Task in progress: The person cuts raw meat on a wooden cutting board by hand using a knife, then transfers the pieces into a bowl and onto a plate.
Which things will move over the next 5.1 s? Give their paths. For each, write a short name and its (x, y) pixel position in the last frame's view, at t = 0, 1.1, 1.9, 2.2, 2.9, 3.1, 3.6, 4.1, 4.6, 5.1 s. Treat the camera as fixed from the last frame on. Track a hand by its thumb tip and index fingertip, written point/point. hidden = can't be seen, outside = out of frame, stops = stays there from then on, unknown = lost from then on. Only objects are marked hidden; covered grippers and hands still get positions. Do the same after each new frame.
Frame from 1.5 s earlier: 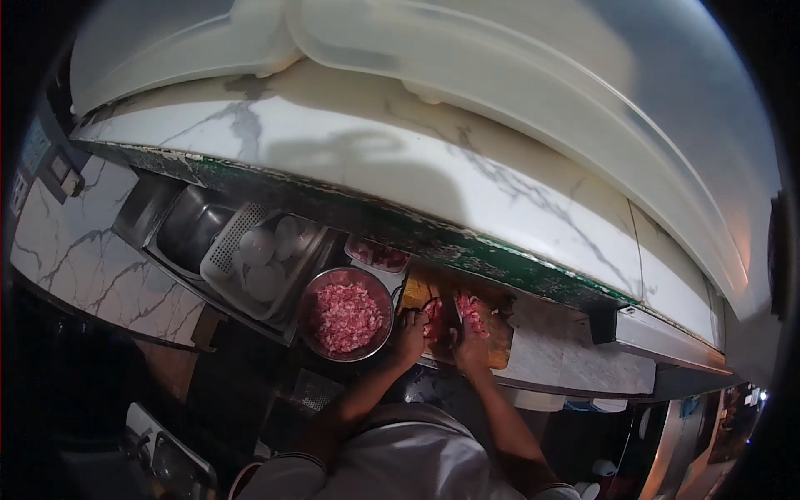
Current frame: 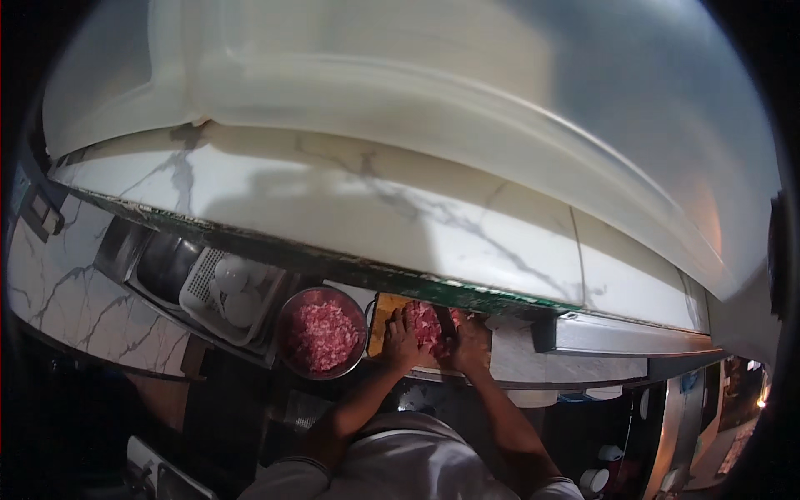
large kitchen knife: (446, 325) (449, 321) (417, 324) (419, 318) (411, 328) (416, 326) (413, 311) (419, 327) (406, 324) (423, 321)
left hand: (429, 345)/(410, 303) (405, 341)/(391, 302) (395, 336)/(389, 308) (392, 340)/(391, 320) (398, 352)/(394, 331) (396, 346)/(390, 324) (386, 343)/(388, 324) (397, 346)/(399, 328) (394, 338)/(390, 326) (402, 350)/(399, 326)
right hand: (455, 334)/(461, 310) (442, 332)/(450, 313) (425, 342)/(438, 332) (420, 340)/(433, 337) (412, 345)/(424, 336) (415, 343)/(427, 332) (415, 336)/(424, 328) (424, 355)/(432, 349) (409, 344)/(417, 339) (424, 352)/(431, 341)

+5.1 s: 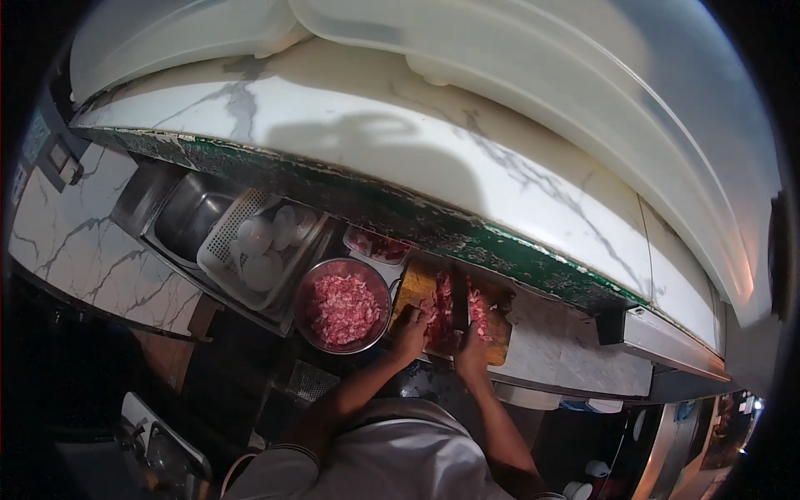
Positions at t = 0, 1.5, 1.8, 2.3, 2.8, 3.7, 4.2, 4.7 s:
large kitchen knife: (460, 304) (489, 309) (479, 303) (470, 309) (470, 306) (507, 305) (488, 307) hidden
pile of raw meat pieces: (451, 310) (467, 308) (467, 303) (448, 304) (470, 308) (475, 305) (465, 307) (450, 343)
left hand: (433, 332)/(432, 306) (459, 335)/(457, 308) (453, 327)/(449, 313) (441, 330)/(434, 312) (454, 343)/(450, 315) (456, 328)/(448, 290) (461, 314)/(451, 289) (468, 290)/(465, 288)
right hand: (458, 336)/(465, 325) (483, 331)/(495, 318) (481, 328)/(491, 318) (469, 333)/(476, 322) (478, 334)/(488, 325) (504, 332)/(511, 310) (502, 338)/(513, 320) (537, 354)/(536, 353)

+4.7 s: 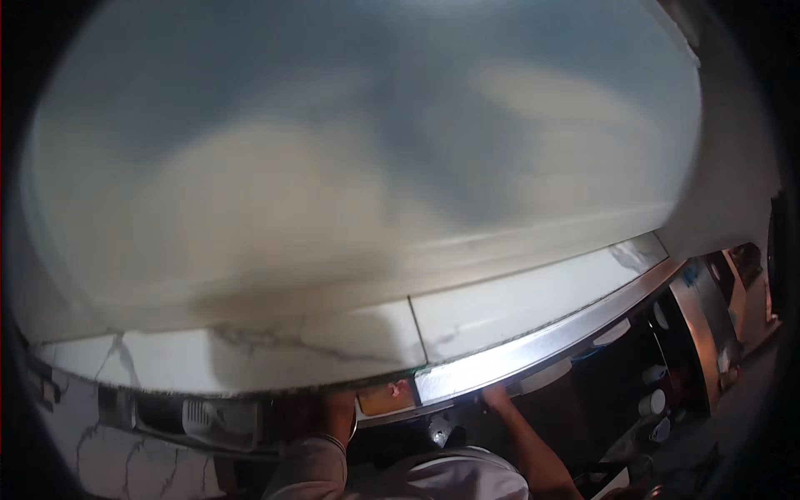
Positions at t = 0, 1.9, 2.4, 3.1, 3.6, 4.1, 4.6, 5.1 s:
large kitchen knife: hidden (513, 348) (553, 360) (539, 336) (504, 342) (471, 346) (437, 350) (476, 346)
pile of raw meat pieces: (396, 389) (486, 352) (541, 367) (482, 343) (458, 346) (436, 348) (411, 350) (443, 346)
left hand: (393, 340)/(391, 338) (498, 347)/(490, 332) (549, 368)/(548, 351) (475, 360)/(473, 332) (443, 348)/(427, 330) (441, 351)/(428, 333) (417, 347)/(405, 332) (437, 347)/(427, 335)
right hand: (476, 370)/(478, 368) (522, 344)/(524, 336) (549, 377)/(550, 370) (534, 350)/(539, 346) (470, 347)/(479, 336) (452, 357)/(457, 350) (447, 350)/(457, 341) (482, 351)/(483, 345)

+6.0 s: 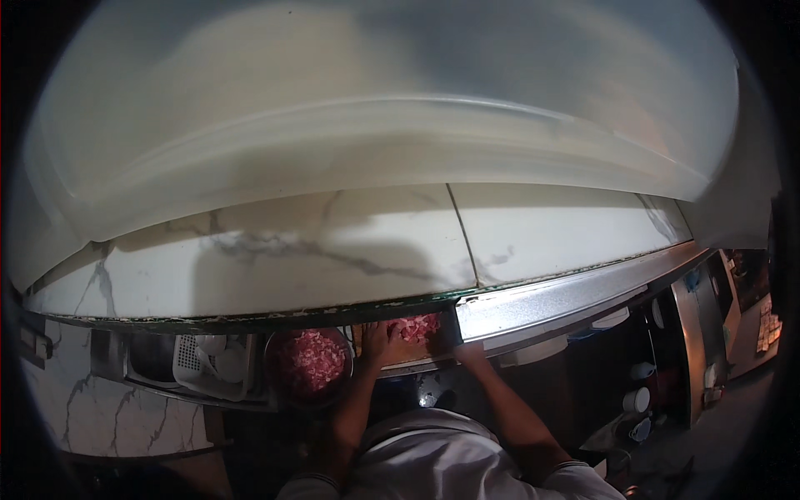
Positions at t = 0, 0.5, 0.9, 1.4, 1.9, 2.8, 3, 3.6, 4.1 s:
large kitchen knife: (448, 330) (479, 326) (450, 318) (439, 320) (432, 321) (415, 327) (415, 325) (393, 323) (396, 329)
pile of raw meat pieces: (415, 327) (441, 322) (413, 325) (404, 329) (416, 321) (398, 327) (398, 325) (400, 324) (386, 331)
left hand: (403, 325)/(390, 311) (432, 319)/(420, 304) (401, 324)/(386, 308) (397, 324)/(383, 310) (402, 322)/(392, 305) (386, 327)/(380, 313) (384, 326)/(379, 311) (371, 329)/(370, 318) (365, 334)/(360, 319)
right hand: (452, 327)/(457, 315) (476, 324)/(483, 312) (445, 326)/(453, 320) (447, 324)/(454, 309) (431, 323)/(438, 307) (418, 335)/(425, 323) (413, 329)/(423, 315) (389, 346)/(406, 332) (393, 337)/(406, 324)

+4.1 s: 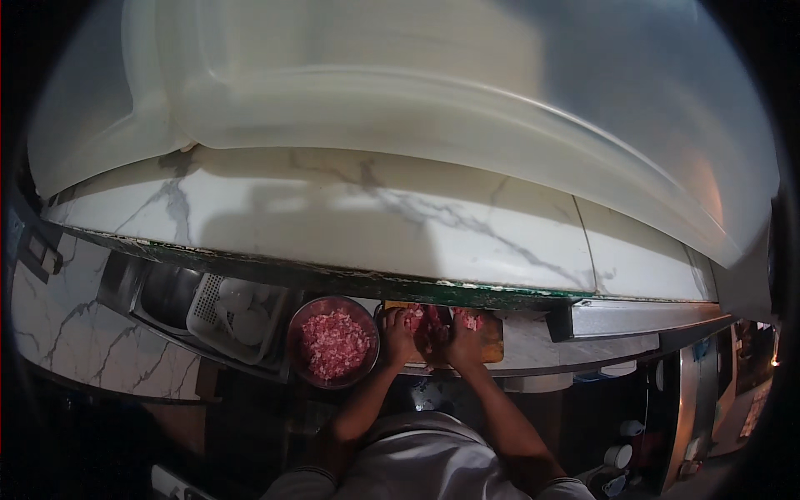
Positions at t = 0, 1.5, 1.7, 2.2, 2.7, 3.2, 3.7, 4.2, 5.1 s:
large kitchen knife: (445, 320) (458, 318) (463, 317) (468, 321) (485, 312) (492, 319) (498, 318) (484, 318) (485, 321)
pile of raw meat pieces: (432, 321) (432, 317) (445, 321) (456, 320) (439, 320) (457, 326) (457, 322) (446, 324) (456, 322)
left hand: (411, 320)/(410, 305) (431, 347)/(434, 338) (438, 333)/(435, 317) (440, 333)/(428, 305) (422, 333)/(410, 308) (435, 337)/(425, 312) (437, 335)/(426, 311) (428, 339)/(418, 314) (430, 337)/(420, 310)
right hand: (442, 328)/(454, 317) (457, 325)/(468, 314) (464, 329)/(475, 317) (469, 332)/(479, 323) (491, 322)/(498, 310) (501, 321)/(505, 309) (500, 326)/(506, 312) (489, 326)/(497, 320) (490, 334)/(498, 320)

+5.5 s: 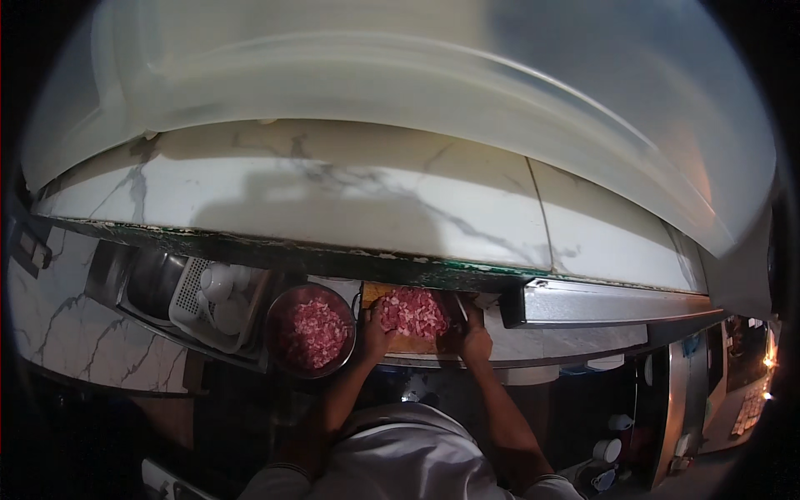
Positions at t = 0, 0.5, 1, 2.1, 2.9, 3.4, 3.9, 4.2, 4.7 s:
large kitchen knife: (456, 310) (441, 311) (441, 313) (425, 308) (386, 301) (379, 302) (389, 300) (380, 297) (407, 304)
pile of raw meat pieces: (412, 312) (418, 308) (406, 315) (395, 313) (410, 315) (400, 316) (394, 312) (414, 310) (387, 311)
left hand: (400, 328)/(387, 294) (396, 325)/(386, 290) (391, 334)/(379, 300) (387, 329)/(374, 296) (382, 333)/(369, 302) (376, 333)/(363, 305) (376, 329)/(361, 302) (379, 325)/(365, 297) (376, 325)/(365, 283)
right hand: (465, 326)/(470, 310) (439, 322)/(448, 316) (436, 324)/(447, 319) (420, 321)/(432, 315) (387, 324)/(398, 319) (380, 312)/(391, 304) (384, 312)/(398, 303) (379, 299)/(390, 285) (405, 313)/(417, 298)

